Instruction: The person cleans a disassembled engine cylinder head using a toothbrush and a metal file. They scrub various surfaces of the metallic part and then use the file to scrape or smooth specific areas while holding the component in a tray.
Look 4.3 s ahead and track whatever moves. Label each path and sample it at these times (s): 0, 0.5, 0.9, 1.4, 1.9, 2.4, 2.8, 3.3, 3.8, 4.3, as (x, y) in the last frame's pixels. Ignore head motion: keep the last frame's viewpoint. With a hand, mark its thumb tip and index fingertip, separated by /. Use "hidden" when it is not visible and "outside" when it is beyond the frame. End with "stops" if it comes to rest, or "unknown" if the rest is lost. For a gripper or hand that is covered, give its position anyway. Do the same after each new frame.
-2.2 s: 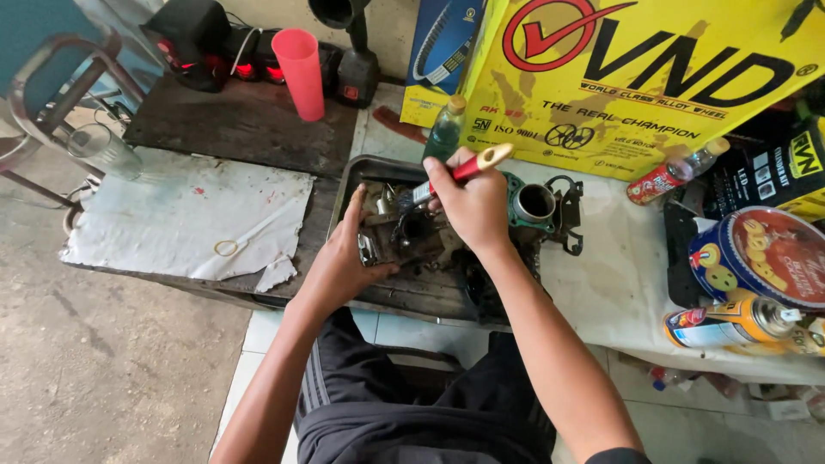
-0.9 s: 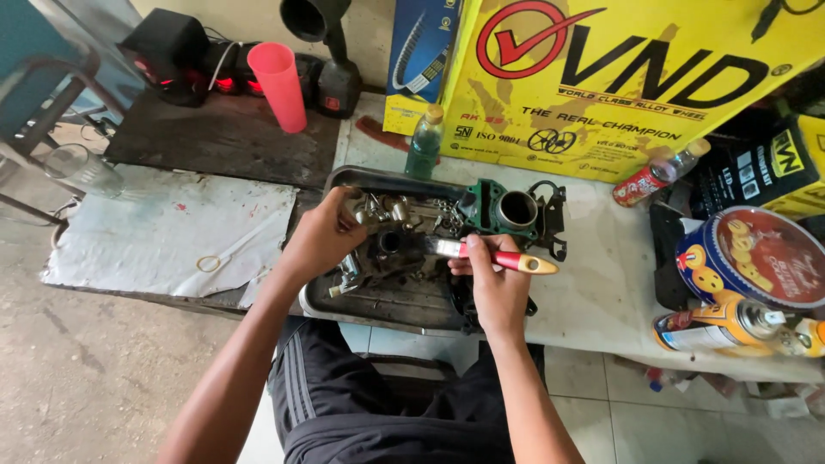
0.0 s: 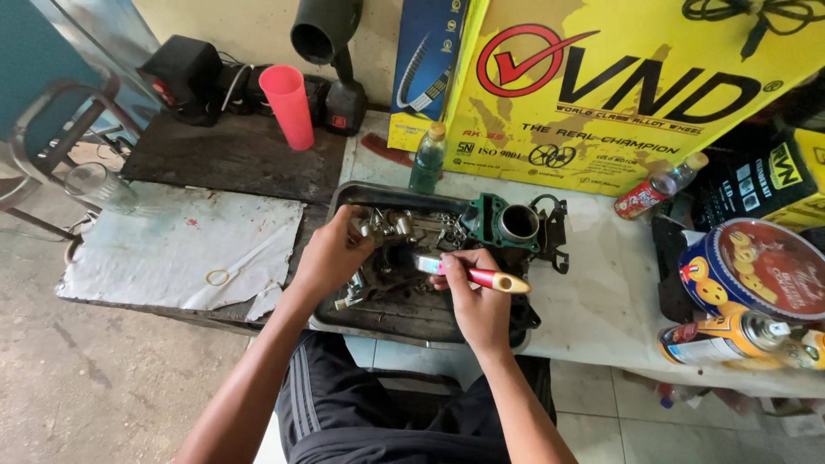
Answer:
red-handled paintbrush: (464, 272) (457, 273) (440, 260) (449, 258) (469, 258) (467, 266) (464, 268) (448, 262) (484, 297) (444, 313)
left hand: (368, 243)/(363, 216) (346, 246)/(339, 221) (234, 438)/(216, 421) (304, 357)/(263, 320) (379, 295)/(344, 215) (372, 266)/(358, 210) (375, 265)/(362, 214) (389, 300)/(364, 213) (382, 310)/(370, 218) (386, 301)/(369, 216)
right hand: (446, 258)/(444, 260) (437, 259)/(435, 261) (423, 252)/(424, 252) (431, 249)/(433, 247) (451, 246)/(450, 245) (449, 253)/(448, 256) (442, 255)/(442, 256) (426, 258)/(429, 256) (461, 280)/(464, 278) (417, 291)/(420, 296)

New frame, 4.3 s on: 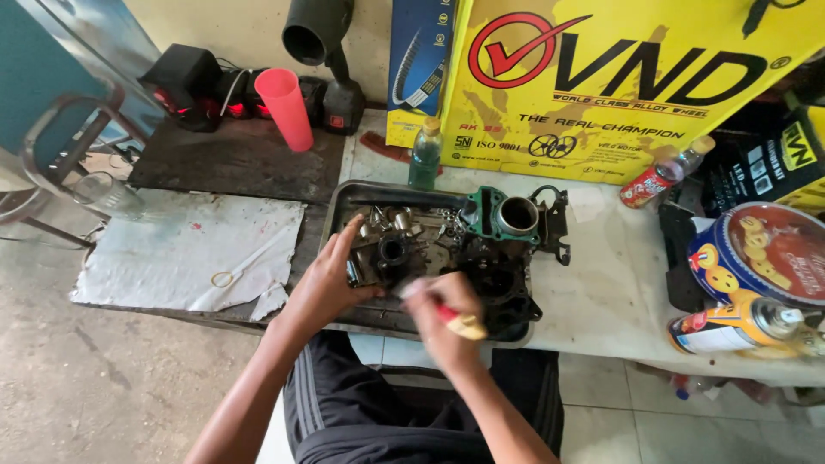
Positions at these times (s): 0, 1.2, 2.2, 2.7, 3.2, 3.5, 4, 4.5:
red-handled paintbrush: (438, 308) (431, 223) (396, 212) (426, 211) (423, 209) (427, 210) (442, 210) (396, 206)
metal engine cylinder head: (388, 258) (384, 273) (386, 272) (383, 272) (385, 274) (384, 276) (388, 275) (388, 283)
left hand: (381, 296)/(361, 212) (378, 311)/(357, 233) (381, 314)/(349, 235) (379, 311)/(350, 234) (379, 313)/(351, 235) (379, 313)/(352, 240) (378, 315)/(352, 243) (380, 319)/(356, 260)
right hand: (410, 287)/(413, 291) (401, 225)/(409, 222) (370, 216)/(394, 224) (405, 213)/(420, 215) (389, 221)/(398, 216) (408, 225)/(409, 215) (425, 226)/(427, 215) (379, 221)/(383, 212)

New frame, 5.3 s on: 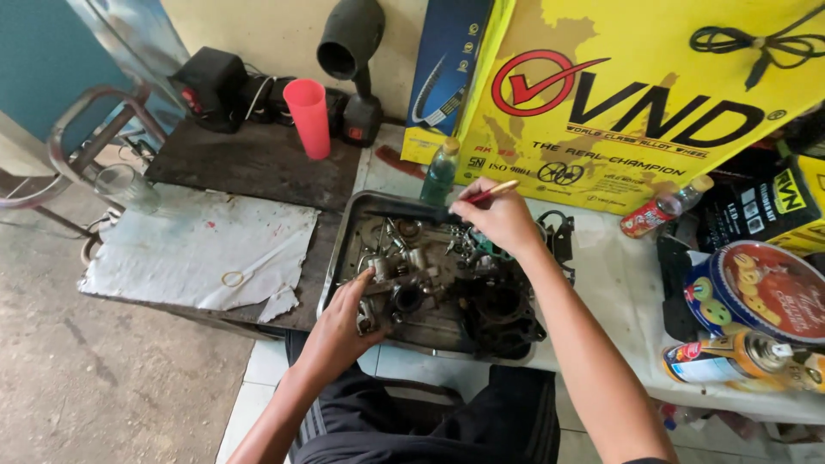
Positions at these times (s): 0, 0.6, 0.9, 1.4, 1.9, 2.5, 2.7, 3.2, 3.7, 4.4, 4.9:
red-handled paintbrush: (474, 200) (441, 218) (426, 209) (412, 218) (418, 232) (407, 255) (403, 255) (376, 245) (376, 255) (475, 301) (459, 310)
metal engine cylinder head: (400, 296) (399, 278) (399, 270) (398, 269) (397, 270) (394, 267) (394, 266) (391, 272) (392, 279) (397, 267) (398, 264)
left hand: (386, 332)/(370, 271) (387, 315)/(368, 242) (387, 306)/(367, 227) (387, 305)/(363, 221) (393, 306)/(361, 225) stops
right hand: (453, 209)/(460, 201) (430, 230)/(432, 227) (414, 215)/(413, 206) (397, 231)/(395, 220) (404, 240)/(405, 233) (390, 267)/(393, 261) (391, 268)/(395, 263) (366, 266)/(383, 262) (363, 269)/(374, 262) (460, 292)/(461, 297) (439, 296)/(438, 294)

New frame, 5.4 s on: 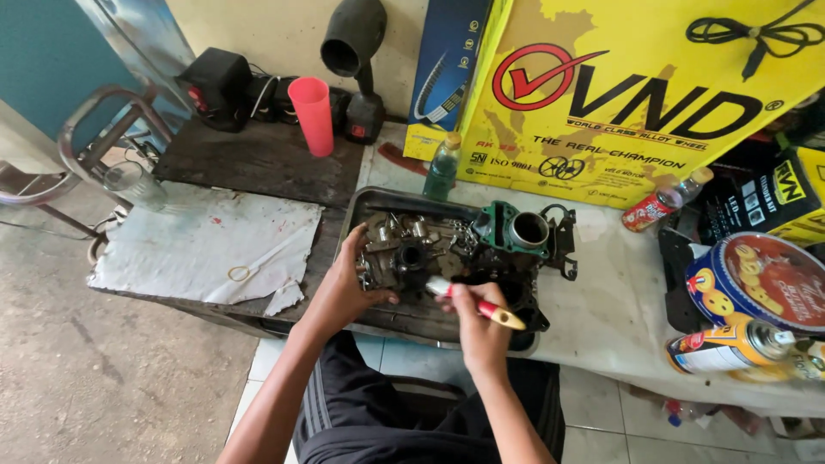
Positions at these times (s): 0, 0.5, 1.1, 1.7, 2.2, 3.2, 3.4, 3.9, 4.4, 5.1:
red-handled paintbrush: (469, 300) (449, 311) (454, 307) (469, 300) (454, 303) (449, 308) (458, 304) (470, 298) (471, 295) (440, 311)
right hand: (452, 282)/(452, 288) (422, 300)/(423, 306) (425, 297)/(426, 304) (447, 286)/(446, 294) (438, 298)/(437, 297) (425, 296)/(430, 295) (438, 289)/(440, 290) (454, 287)/(456, 287) (455, 286)/(457, 285) (419, 308)/(422, 306)

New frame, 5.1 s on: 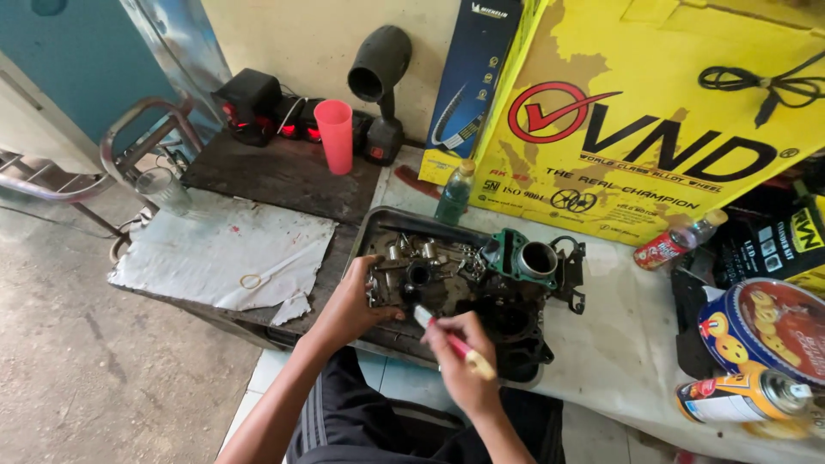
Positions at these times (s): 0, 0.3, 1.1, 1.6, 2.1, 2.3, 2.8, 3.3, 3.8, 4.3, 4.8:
red-handled paintbrush: (449, 338) (454, 335) (453, 336) (457, 333) (456, 330) (477, 316) (477, 322) (466, 334) (449, 339) (448, 341) (469, 332)
right hand: (428, 332)/(431, 331) (437, 327)/(442, 323) (434, 328)/(438, 326) (434, 327)/(439, 326) (433, 324)/(436, 327) (459, 307)/(464, 310) (463, 309)/(463, 310) (442, 328)/(444, 331) (426, 332)/(431, 332) (426, 328)/(430, 330) (456, 307)/(454, 317)

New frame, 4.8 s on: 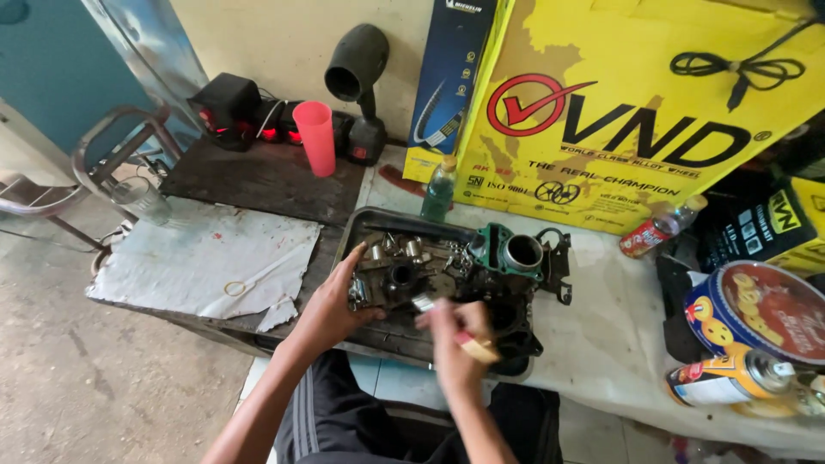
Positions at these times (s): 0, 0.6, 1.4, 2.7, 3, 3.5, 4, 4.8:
red-handled paintbrush: (451, 327) (450, 334) (443, 332) (430, 347) (433, 342) (474, 324) (467, 327) (461, 326)
left hand: (377, 320)/(362, 246) (379, 311)/(350, 238) (348, 253)/(333, 240) (376, 331)/(369, 256) (371, 330)/(369, 256) (385, 336)/(372, 254) (384, 334)/(370, 253) (374, 325)/(364, 251)
right hand: (437, 303)/(436, 314) (427, 319)/(436, 322) (427, 311)/(428, 320) (409, 334)/(413, 335) (413, 323)/(414, 332) (459, 299)/(452, 314) (441, 304)/(437, 321) (446, 300)/(441, 310)

